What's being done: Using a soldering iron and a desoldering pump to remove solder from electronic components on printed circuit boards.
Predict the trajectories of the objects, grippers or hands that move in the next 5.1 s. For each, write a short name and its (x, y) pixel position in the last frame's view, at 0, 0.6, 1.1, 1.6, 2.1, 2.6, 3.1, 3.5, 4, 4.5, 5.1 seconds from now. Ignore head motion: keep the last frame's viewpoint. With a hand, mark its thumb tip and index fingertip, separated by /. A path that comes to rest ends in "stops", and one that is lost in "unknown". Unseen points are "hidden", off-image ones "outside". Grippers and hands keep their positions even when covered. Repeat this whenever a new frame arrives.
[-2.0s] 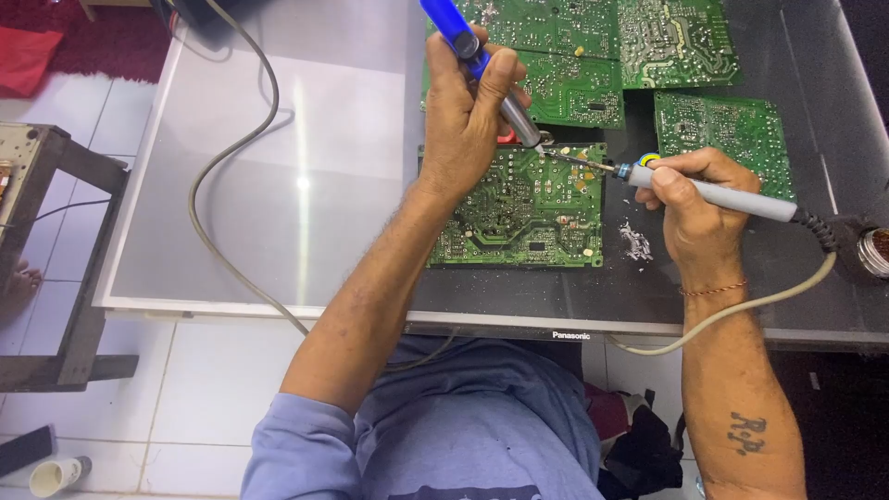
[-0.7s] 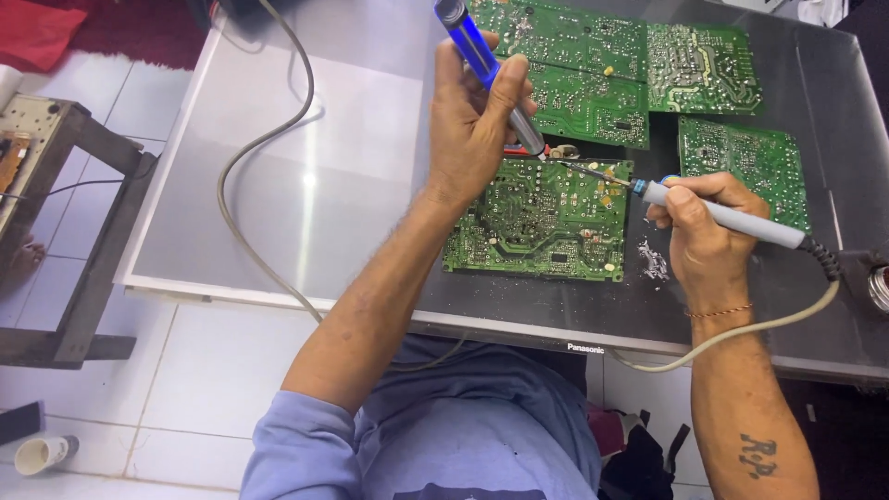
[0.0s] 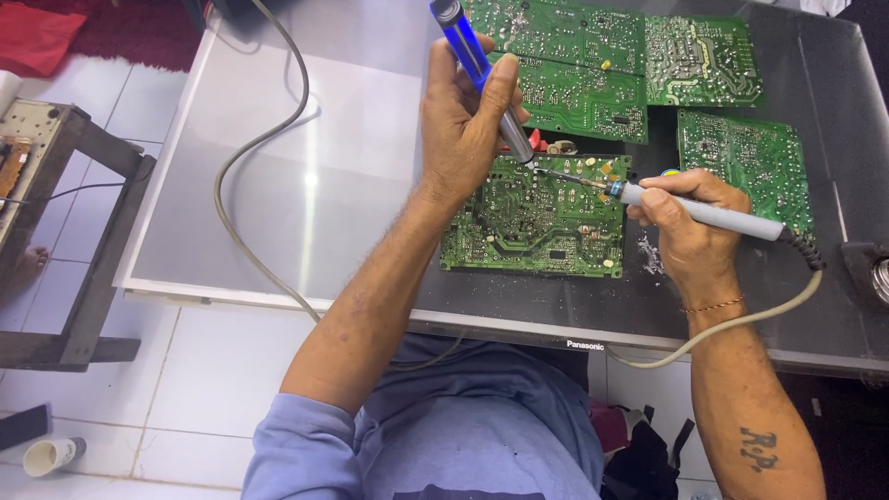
grey soldering iron: (692, 210) (693, 213) (692, 213) (777, 201) (799, 284) (788, 314) (734, 315) (744, 317) (831, 336) (816, 336) (807, 335)
blue and silver desoldering pump: (483, 79) (488, 83) (486, 83) (457, 71) (534, 106) (387, 195) (427, 200) (431, 188) (334, 193) (356, 231) (361, 239)
left hand: (508, 65)/(494, 53) (513, 72)/(497, 59) (512, 70)/(496, 60) (461, 40)/(453, 37) (547, 79)/(540, 55) (430, 189)/(407, 186) (473, 222)/(433, 192) (479, 215)/(440, 172) (348, 146)/(360, 134) (390, 214)/(381, 188) (391, 216)/(385, 200)
right hand: (648, 190)/(644, 184) (648, 193)/(644, 189) (649, 193)/(643, 188) (754, 179)/(743, 181) (756, 261)/(750, 251) (792, 294)/(774, 265) (737, 300)/(726, 268) (756, 293)/(736, 266) (839, 309)/(827, 284) (810, 309)/(801, 293) (796, 306)/(784, 291)

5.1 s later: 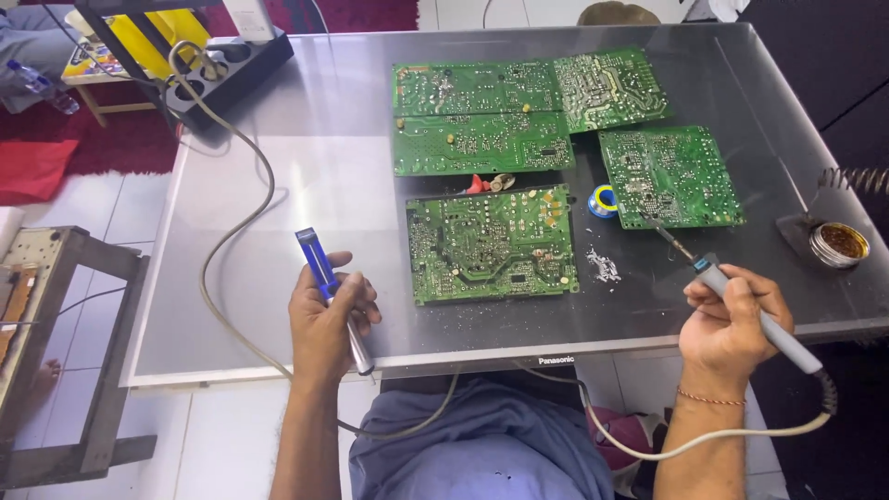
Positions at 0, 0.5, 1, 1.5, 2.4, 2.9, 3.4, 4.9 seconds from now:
grey soldering iron: (750, 308) (747, 310) (749, 304) (749, 303) (748, 301) (766, 289) (753, 187) (822, 171)
bright green square circuit board: (670, 176) (670, 176) (670, 176) (670, 176) (670, 176) (670, 176) (670, 176) (689, 181)
right hand: (733, 284)/(722, 273) (731, 284)/(721, 274) (731, 278)/(719, 268) (733, 278)/(722, 267) (747, 277)/(746, 255) (760, 279)/(746, 241) (697, 185)/(737, 157) (767, 178)/(816, 133)

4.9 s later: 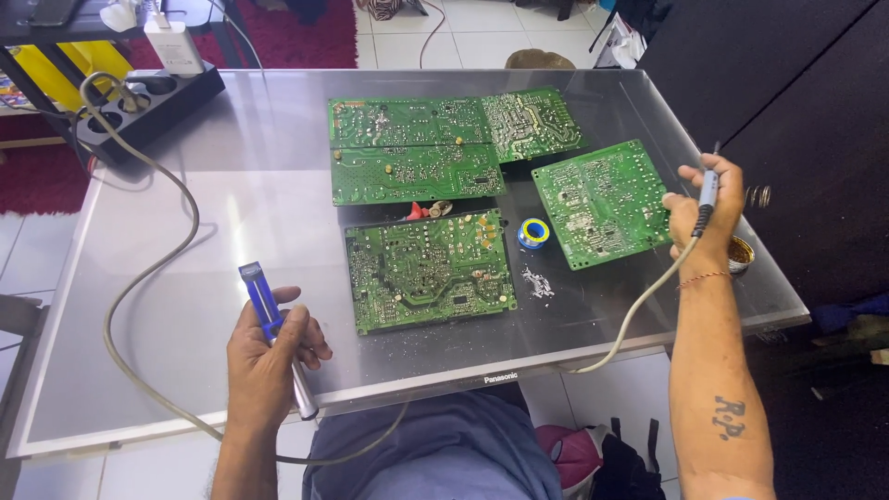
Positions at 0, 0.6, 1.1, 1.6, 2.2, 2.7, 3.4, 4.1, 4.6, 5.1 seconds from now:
grey soldering iron: (708, 192) (640, 162) (591, 197) (541, 243) (540, 246) (634, 226) (718, 168) (663, 159) (648, 164) (687, 166)
blue and silver desoldering pump: (278, 339) (328, 255) (246, 311) (194, 344) (197, 343) (207, 333) (326, 328) (329, 334) (328, 335) (301, 314)
olive green rectangular circuit board: (429, 269) (429, 269) (429, 269) (429, 269) (425, 268) (487, 246) (593, 172) (561, 176) (552, 184) (546, 183)
bright green square circuit board: (606, 203) (495, 224) (386, 251) (281, 242) (278, 242) (282, 223) (397, 258) (410, 272) stops
left hand: (298, 310)/(296, 296) (369, 239)/(365, 218) (284, 286)/(274, 268) (215, 305)/(209, 298) (211, 305)/(206, 298) (228, 294)/(204, 289) (360, 303)/(338, 293) (363, 310)/(344, 300) (363, 313)/(353, 304) (345, 299)/(327, 294)
right hand: (668, 199)/(700, 160) (579, 174)/(617, 112) (528, 199)/(566, 147) (492, 255)/(528, 206) (502, 257)/(529, 210) (579, 246)/(625, 194) (666, 181)/(713, 140) (623, 173)/(655, 137) (609, 174)/(637, 142) (652, 154)/(679, 133)

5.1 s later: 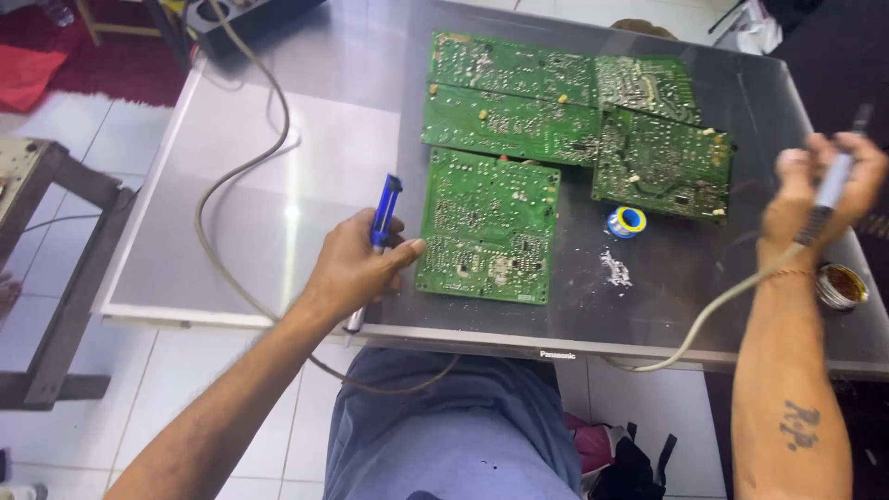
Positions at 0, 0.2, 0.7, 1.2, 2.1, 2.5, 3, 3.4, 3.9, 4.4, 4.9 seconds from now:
grey soldering iron: (835, 178) (834, 201) (581, 245) (592, 251) (598, 262) (657, 272) (706, 226) (689, 221) (687, 222) (684, 225) (700, 203)
blue and silver desoldering pump: (376, 247) (373, 214) (389, 199) (397, 187) (445, 169) (394, 170) (441, 108) (454, 123) (460, 118) (467, 126) (471, 121)
bright green square circuit board: (489, 226) (487, 227) (487, 228) (502, 238) (506, 245) stops
left hand: (424, 242)/(403, 233) (419, 207)/(401, 193) (430, 223)/(411, 171) (432, 205)/(418, 162) (497, 163)/(466, 164) (443, 162)/(418, 146) (454, 58)/(458, 67) (460, 97)/(460, 94) (464, 91)/(478, 70) (449, 57)/(489, 93) (478, 89)/(478, 90)
right hand: (792, 156)/(839, 137) (773, 188)/(830, 159) (522, 264)/(569, 209) (531, 274)/(579, 219) (538, 280)/(582, 228) (615, 261)/(646, 234) (676, 208)/(672, 216) (653, 207)/(642, 201) (654, 209)/(646, 205) (647, 210)/(639, 209) (645, 211)/(646, 184)

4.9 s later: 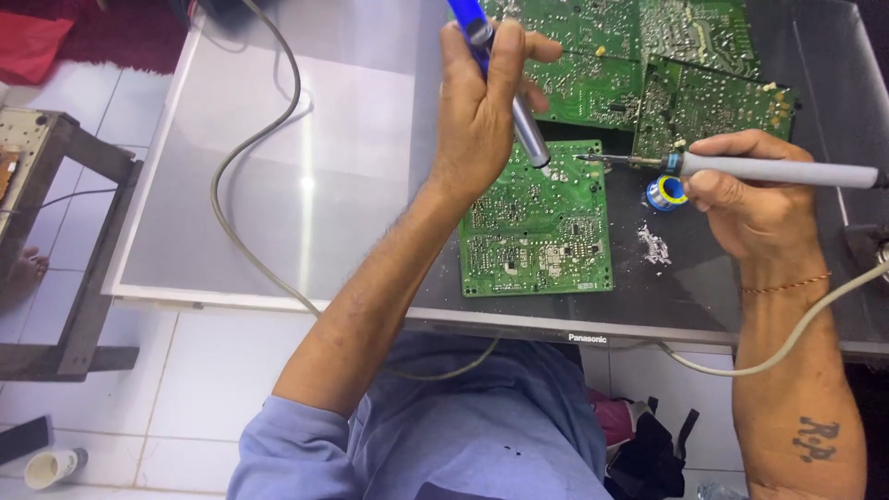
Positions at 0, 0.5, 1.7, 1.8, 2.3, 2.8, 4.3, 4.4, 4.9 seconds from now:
grey soldering iron: (764, 169) (768, 183) (755, 186) (755, 187) (757, 188) (752, 190) (752, 191) (753, 192) (771, 186)
blue and silver desoldering pump: (500, 74) (505, 93) (516, 107) (518, 107) (517, 107) (516, 107) (511, 107) (506, 104) (492, 104)
left hand: (510, 33)/(508, 36) (522, 70)/(513, 65) (537, 97)/(524, 84) (537, 100)/(526, 85) (540, 99)/(525, 85) (537, 98)/(524, 84) (527, 93)/(517, 85) (516, 84)/(509, 82) (491, 65)/(489, 76)
right hand: (696, 179)/(698, 147) (714, 163)/(712, 176) (696, 167)/(696, 183) (697, 167)/(698, 185) (695, 169)/(693, 182) (694, 173)/(693, 181) (689, 177)/(682, 173) (689, 177)/(683, 174) (760, 168)/(710, 146)

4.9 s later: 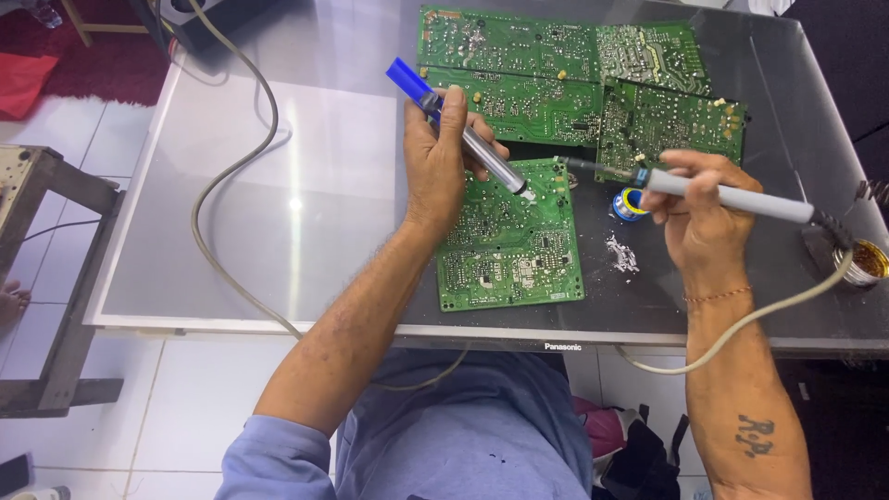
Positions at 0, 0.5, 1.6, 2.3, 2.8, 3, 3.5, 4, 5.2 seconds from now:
grey soldering iron: (718, 194) (570, 225) (688, 262) (751, 206) (701, 187) (698, 190) (707, 193) stops
blue and silver desoldering pump: (458, 128) (403, 108) (438, 118) (460, 125) (451, 120) (455, 119) (471, 128) stops
left hand: (454, 93)/(454, 102) (386, 77)/(393, 80) (434, 87)/(435, 92) (467, 102)/(462, 97) (459, 95)/(453, 92) (467, 101)/(457, 94) (479, 111)/(474, 104) (486, 114)/(478, 105) (485, 115)/(477, 104)
right hand: (705, 179)/(663, 159) (533, 209)/(536, 189) (656, 231)/(672, 214) (705, 195)/(694, 182) (639, 176)/(636, 179) (641, 177)/(642, 185) (652, 182)/(652, 191) stops

